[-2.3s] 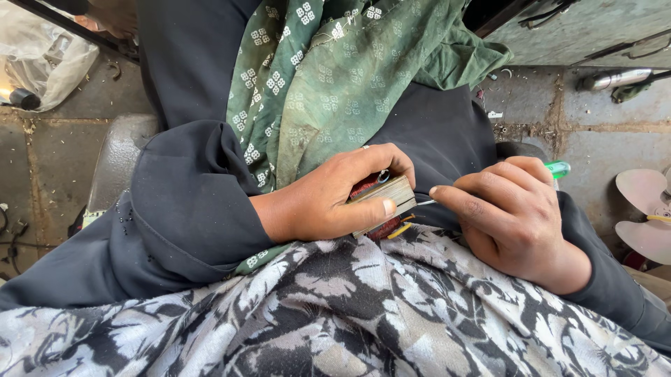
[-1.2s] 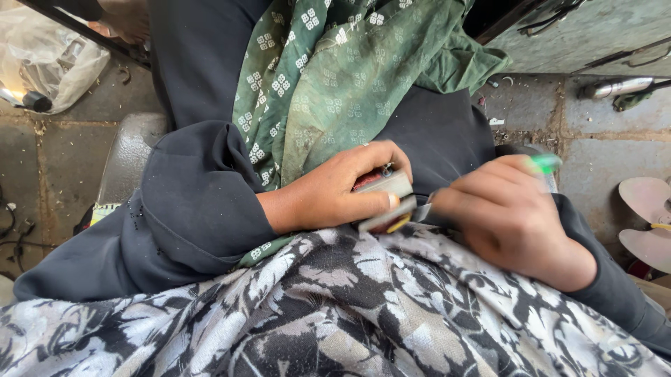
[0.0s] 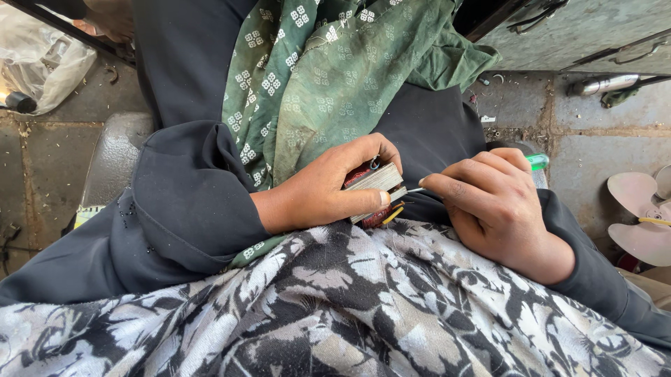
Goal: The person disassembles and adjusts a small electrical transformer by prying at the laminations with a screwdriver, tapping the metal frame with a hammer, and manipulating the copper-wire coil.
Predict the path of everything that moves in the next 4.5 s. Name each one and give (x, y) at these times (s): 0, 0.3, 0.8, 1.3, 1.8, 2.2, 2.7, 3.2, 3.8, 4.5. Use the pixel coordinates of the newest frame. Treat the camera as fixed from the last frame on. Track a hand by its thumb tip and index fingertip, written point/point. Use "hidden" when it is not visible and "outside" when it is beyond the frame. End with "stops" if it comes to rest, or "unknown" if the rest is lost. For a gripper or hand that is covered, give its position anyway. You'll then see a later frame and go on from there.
small transformer with copper coil: (375, 193) (367, 168) (343, 175) (331, 161) (330, 159) (338, 146) (368, 155) (414, 93) (400, 59) (393, 38)
small green tester screwdriver: (488, 175) (474, 188) (549, 236) (570, 276) (544, 348) outside (627, 329) (616, 121) outside hidden
left hand: (386, 200)/(396, 173) (366, 158)/(378, 144) (342, 137)/(361, 146) (329, 101)/(354, 139) (310, 81)/(353, 138) (321, 83)/(358, 129) (349, 131)/(365, 136) (407, 82)/(408, 87) (396, 57)/(398, 74) (392, 21)/(404, 46)
right hand: (448, 196)/(427, 182) (426, 228)/(405, 215) (428, 179)/(418, 156) (419, 187)/(412, 165) (408, 234)/(389, 232) (450, 192)/(438, 175) (408, 213)/(408, 165) (431, 126)/(450, 74) (407, 73)/(423, 38) (408, 40)/(420, 26)

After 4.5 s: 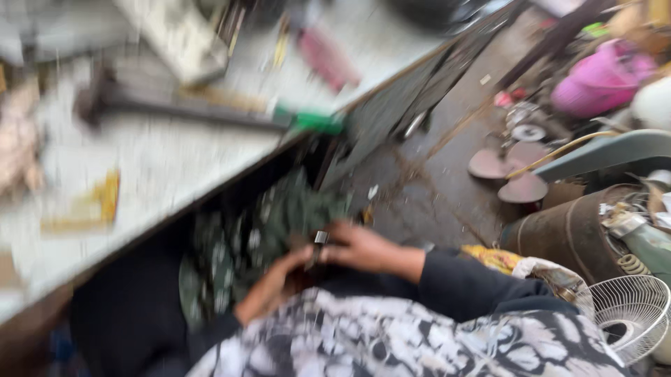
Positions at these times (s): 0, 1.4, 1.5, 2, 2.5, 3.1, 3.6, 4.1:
small transformer with copper coil: (312, 258) (311, 252) (308, 251) (310, 249) outside hidden hidden outside
small green tester screwdriver: hidden (338, 249) (336, 249) (353, 206) (304, 151) (224, 64) stops
pile of metal lamination plates: (21, 152) (21, 152) (21, 152) (21, 152) (21, 152) outside outside outside
left hand: (305, 252)/(321, 253) (321, 258)/(301, 240) (318, 258)/(314, 243) (321, 255)/(316, 231) outside unknown
right hand: (324, 256)/(321, 236) (335, 262)/(332, 249) (333, 261)/(330, 249) (356, 215)/(341, 201) (239, 94)/(220, 71) outside outside outside

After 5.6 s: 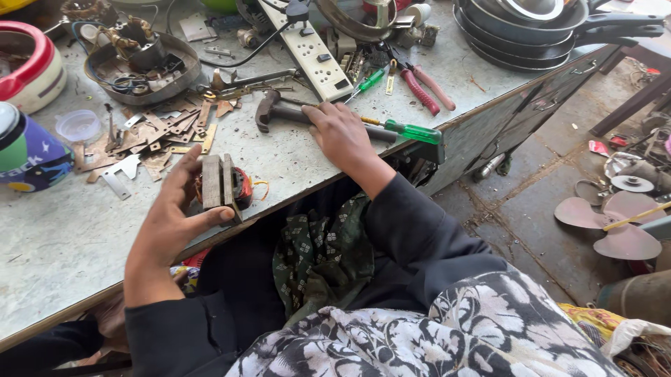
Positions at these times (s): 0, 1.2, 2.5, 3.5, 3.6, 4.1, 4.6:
small transformer with copper coil: (223, 187) (241, 196) (243, 205) (245, 199) (242, 194) (218, 181) (208, 168)
metal claw hammer: (320, 118) (376, 132) (318, 192) (314, 130) (309, 133) (319, 135) (319, 135)
left hand: (234, 216)/(199, 148) (247, 231)/(228, 162) (244, 242)/(227, 171) (252, 229)/(225, 158) (246, 219)/(224, 158) (198, 178)/(202, 153) (187, 168)/(178, 141)
right hand: (313, 128)/(307, 106) (356, 188)/(341, 153) (351, 223)/(308, 214) (298, 138)/(278, 124) (295, 138)/(277, 129) (251, 227)/(249, 141) (241, 201)/(233, 150)

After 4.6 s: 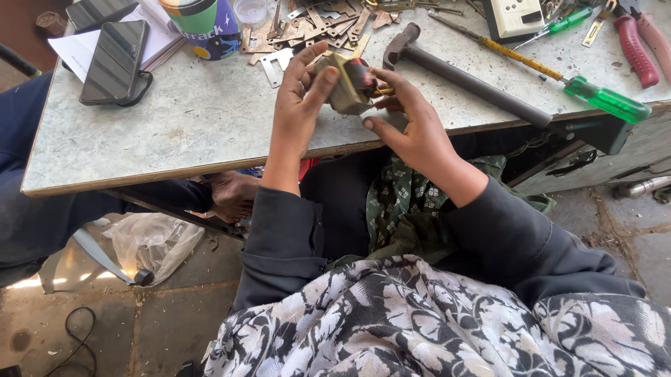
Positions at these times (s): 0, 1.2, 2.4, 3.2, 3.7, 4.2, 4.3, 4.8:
small transformer with copper coil: (346, 83) (369, 97) (385, 109) (390, 117) (399, 115) (398, 120) stops
left hand: (330, 77)/(326, 50) (371, 116)/(355, 67) (375, 144)/(368, 82) (372, 136)/(370, 81) (375, 133)/(378, 67) (397, 94)/(392, 82) (390, 91)/(388, 88) (390, 79)/(398, 79)
right hand: (365, 125)/(375, 71) (402, 127)/(393, 78) (402, 142)/(405, 63) (398, 146)/(431, 79) (411, 144)/(423, 81) (410, 167)/(426, 97) (434, 150)/(453, 90) (458, 92)/(459, 53)

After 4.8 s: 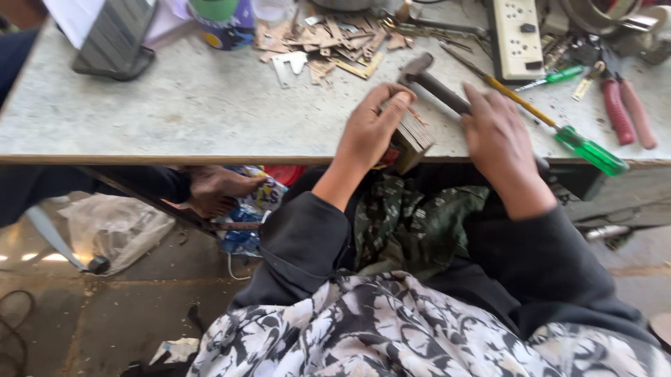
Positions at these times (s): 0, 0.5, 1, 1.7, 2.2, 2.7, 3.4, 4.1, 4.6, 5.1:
small transformer with copper coil: (408, 139) (409, 135) (413, 138) (420, 135) (417, 138) (415, 139) (409, 143) (420, 128) (420, 114) (415, 112)
metal claw hammer: (461, 107) (618, 128) (536, 169) (467, 205) (515, 164) (486, 174) (470, 96) (472, 105) stops
left hand: (404, 97)/(409, 99) (401, 95)/(403, 86) (403, 97)/(410, 93) (404, 105)/(411, 102) (408, 97)/(418, 89) (407, 98)/(416, 94) (415, 102)/(423, 91) (409, 94)/(416, 86) (411, 144)/(402, 77) (403, 143)/(393, 78)
right hand: (463, 121)/(469, 84) (586, 215)/(590, 190) (633, 255)/(634, 211) (494, 258)/(476, 246) (539, 237)/(528, 218) (514, 236)/(506, 192) (466, 107)/(462, 78) (434, 147)/(449, 103) (431, 147)/(451, 92) (434, 149)/(446, 92)

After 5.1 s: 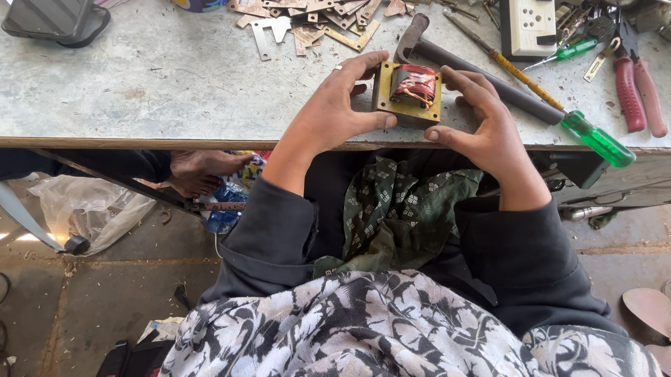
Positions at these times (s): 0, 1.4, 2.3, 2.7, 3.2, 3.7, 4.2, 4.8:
small transformer with copper coil: (408, 92) (405, 97) (395, 106) (393, 105) (390, 104) (392, 104) stops
left hand: (394, 127)/(385, 52) (374, 131)/(373, 66) (359, 137)/(351, 80) (371, 136)/(353, 68) (373, 138)/(362, 75) (377, 140)/(359, 75) (381, 143)/(365, 75) (379, 145)/(364, 78)
right hand: (427, 135)/(443, 70) (420, 135)/(448, 73) (417, 131)/(430, 84) (418, 136)/(422, 96) stops

